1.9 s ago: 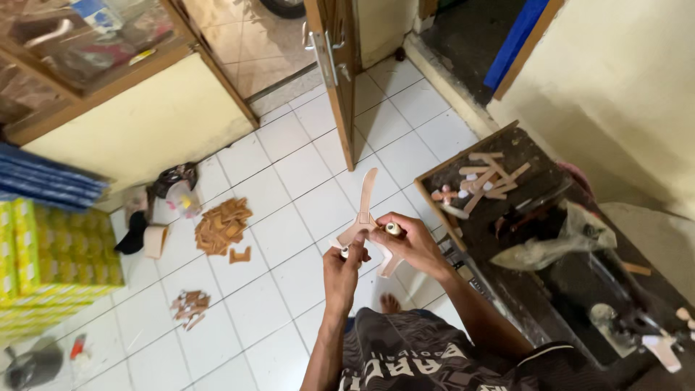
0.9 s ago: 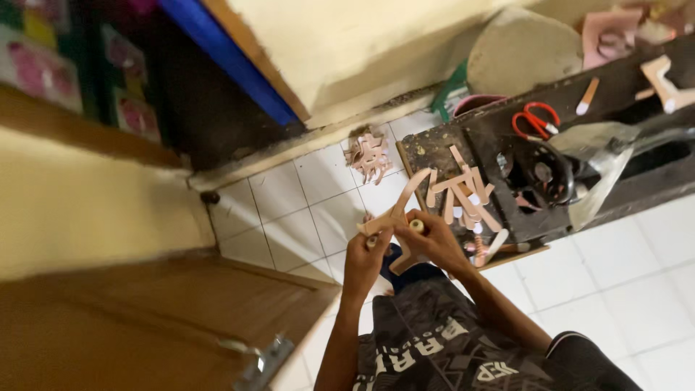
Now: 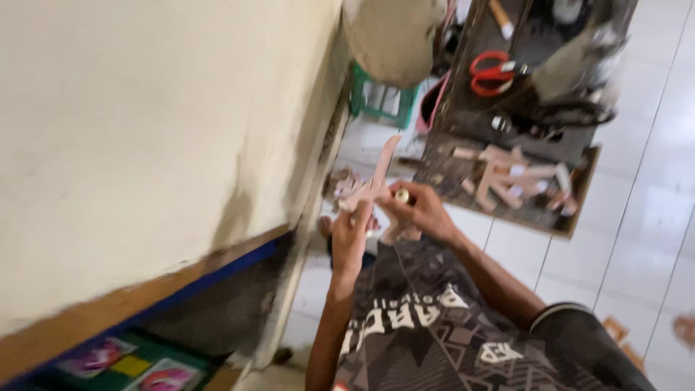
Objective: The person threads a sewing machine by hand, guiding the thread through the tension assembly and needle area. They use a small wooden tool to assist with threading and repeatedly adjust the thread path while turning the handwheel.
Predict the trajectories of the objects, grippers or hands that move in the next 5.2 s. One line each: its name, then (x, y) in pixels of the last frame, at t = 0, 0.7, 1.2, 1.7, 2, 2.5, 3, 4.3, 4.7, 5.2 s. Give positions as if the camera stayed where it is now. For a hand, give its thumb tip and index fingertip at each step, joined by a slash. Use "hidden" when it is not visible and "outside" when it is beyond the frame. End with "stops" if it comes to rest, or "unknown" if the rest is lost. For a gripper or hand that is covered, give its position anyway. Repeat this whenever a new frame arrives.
tan sandal upper with long strap: (375, 195) (338, 189) (344, 201) (299, 212) (297, 212) (312, 211) (335, 207) (420, 160) (452, 118) (468, 91)
cream thread spool: (353, 219) (292, 194) (273, 202) (269, 200) (262, 201) (278, 197) (292, 195) (390, 153) (427, 97) (453, 57)
cream thread spool: (402, 195) (365, 205) (356, 217) (312, 228) (312, 228) (320, 227) (339, 223) (424, 183) (444, 149) (447, 120)
left hand: (366, 202)/(372, 215) (313, 189)/(317, 197) (292, 200)/(299, 192) (287, 201)/(286, 195) (281, 205)/(282, 196) (297, 201)/(297, 202) (311, 199)/(315, 198) (412, 159)/(408, 165) (447, 105)/(439, 116) (471, 66)/(461, 84)
right hand: (385, 202)/(382, 199) (349, 200)/(353, 198) (345, 214)/(345, 211) (298, 224)/(301, 230) (298, 226)/(298, 227) (305, 226)/(308, 227) (326, 216)/(327, 214) (410, 174)/(406, 176) (437, 131)/(438, 139) (446, 100)/(445, 109)

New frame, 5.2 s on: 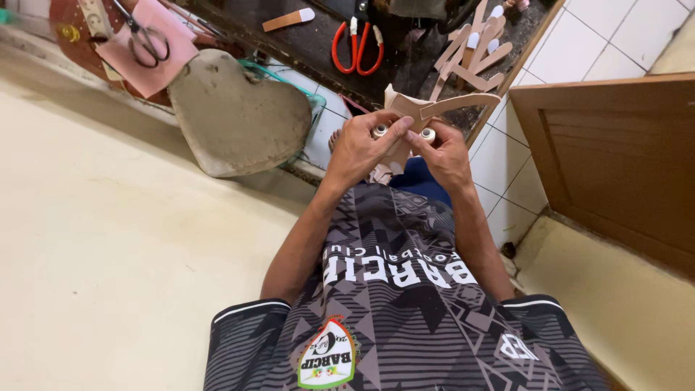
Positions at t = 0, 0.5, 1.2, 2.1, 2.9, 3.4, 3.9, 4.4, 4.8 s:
tan sandal upper with long strap: (410, 112) (395, 104) (367, 91) (409, 101) (404, 111) (414, 85) (439, 120) (437, 185) hidden
cream thread spool: (380, 130) (361, 125) (335, 114) (373, 112) (372, 123) (370, 103) (397, 117) (361, 138) (357, 135)
cream thread spool: (427, 135) (411, 129) (387, 113) (417, 126) (421, 135) (430, 112) (443, 148) (436, 150) (430, 152)
left hand: (408, 122)/(406, 122) (386, 116)/(387, 116) (359, 101)/(364, 105) (401, 107)/(397, 115) (395, 119)/(395, 125) (377, 96)/(377, 78) (407, 115)/(409, 98) (371, 139)/(376, 132) (365, 142)/(371, 118)
right hand: (408, 133)/(406, 128) (390, 128)/(391, 120) (368, 116)/(368, 103) (398, 123)/(397, 124) (404, 130)/(399, 130) (414, 106)/(409, 104) (430, 138)/(426, 138) (434, 196)/(427, 198) (396, 206)/(388, 210)

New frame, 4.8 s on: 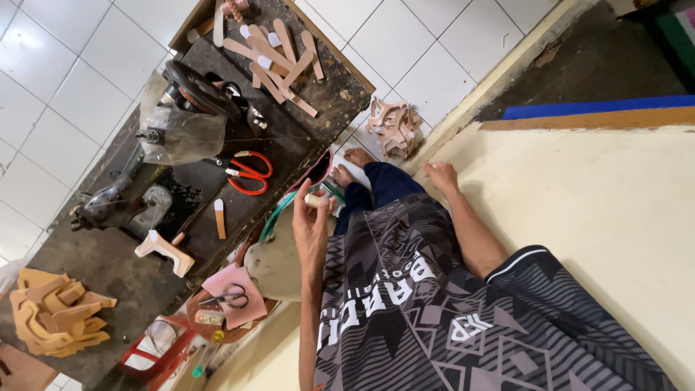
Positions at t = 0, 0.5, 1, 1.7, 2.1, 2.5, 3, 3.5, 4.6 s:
cream thread spool: (317, 201) (310, 187) (292, 169) (293, 189) (293, 213) (275, 193) (252, 165) hidden hidden
cream thread spool: (357, 133) (357, 141) (325, 169) (316, 106) (264, 6) outside stops
left hand: (324, 198)/(309, 180) (311, 183)/(306, 170) (296, 165)/(289, 146) (277, 190)/(274, 174) (273, 217)/(280, 213) (254, 193)/(262, 192) (247, 167)/(245, 166) (263, 40)/(248, 32) (323, 22)/(312, 26)
right hand: (417, 157)/(420, 163) (333, 150)/(332, 146) (305, 184)/(297, 164) (295, 116)/(292, 100) (253, 23)/outside (276, 166)/(271, 156) (264, 178)/(254, 153) outside outside

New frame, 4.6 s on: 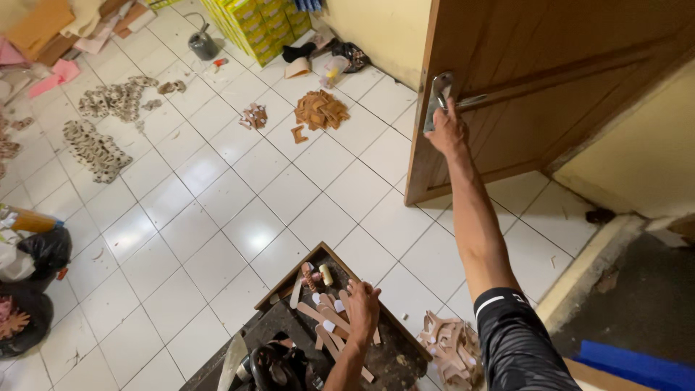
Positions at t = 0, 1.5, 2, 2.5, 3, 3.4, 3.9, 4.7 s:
cream thread spool: hidden (370, 386) outside outside outside outside outside outside
brown wooden door: (538, 87) (663, 172) (501, 293) stops
left hand: (381, 283)/(371, 285) (379, 362)/(375, 351) outside outside outside outside outside outside
right hand: (415, 129)/(431, 110) (562, 277)/(587, 264) outside outside outside outside outside outside

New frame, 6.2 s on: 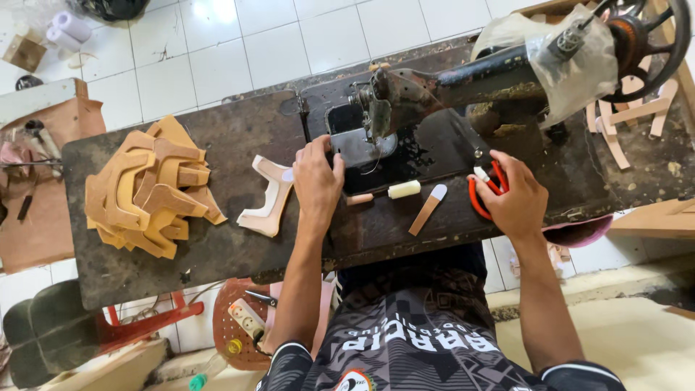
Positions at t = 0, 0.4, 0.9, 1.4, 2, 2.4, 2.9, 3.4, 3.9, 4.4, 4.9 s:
metal slide plate: (351, 147) (352, 147) hidden hidden hidden (328, 153) stops
small metal bobbin case: hidden hidden hidden hidden hidden (374, 200) (371, 217) (369, 217) (375, 214) stops
left hand: (337, 155)/(326, 138) (336, 149)/(327, 134) (339, 149)/(340, 136) (351, 156)/(362, 141) (354, 150)/(351, 147) (357, 208)/(361, 204) (368, 231)/(370, 209) (368, 229)/(363, 203) (378, 224)/(377, 197) (355, 100)/(337, 65) (284, 197)/(247, 174)
right hand: (473, 176)/(494, 151) (475, 175)/(494, 151) (475, 173)/(495, 151) (475, 173)/(495, 151) (474, 170)/(495, 149) (400, 221)/(405, 188) (381, 219)/(369, 204) (382, 221)/(376, 207) (438, 192)/(447, 175) (439, 186)/(450, 172) (433, 191)/(443, 176)

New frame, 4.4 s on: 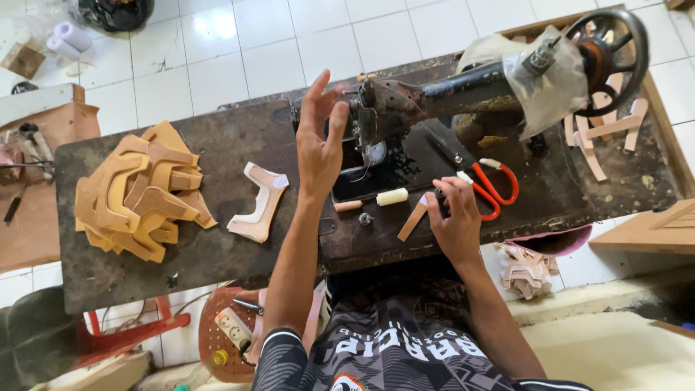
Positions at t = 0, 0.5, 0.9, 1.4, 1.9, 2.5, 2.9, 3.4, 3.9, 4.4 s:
cream thread spool: (392, 197) (392, 197) (391, 198) (389, 204) (387, 184) (386, 180) (395, 184) (399, 198) (402, 198) (420, 96)
pale U-shaped leather piece with white tab: (266, 203) (268, 194) (240, 201) stops
left hand: (346, 109)/(329, 76) (275, 203)/(239, 179) (334, 204)/(323, 186) (380, 213)/(370, 197) (388, 196)/(380, 174) (383, 190)/(380, 174) (399, 193)/(385, 172) (397, 196)/(392, 177) (389, 196)/(386, 181) (366, 189)/(365, 181)
right hand: (427, 195)/(437, 181) (420, 199)/(430, 185) (395, 211)/(401, 190) (400, 217)/(410, 207) (389, 194)/(392, 173) (387, 190)/(391, 177) (410, 191)/(407, 170) (413, 197)/(409, 175) (415, 190)/(408, 171) (428, 92)/(430, 70)

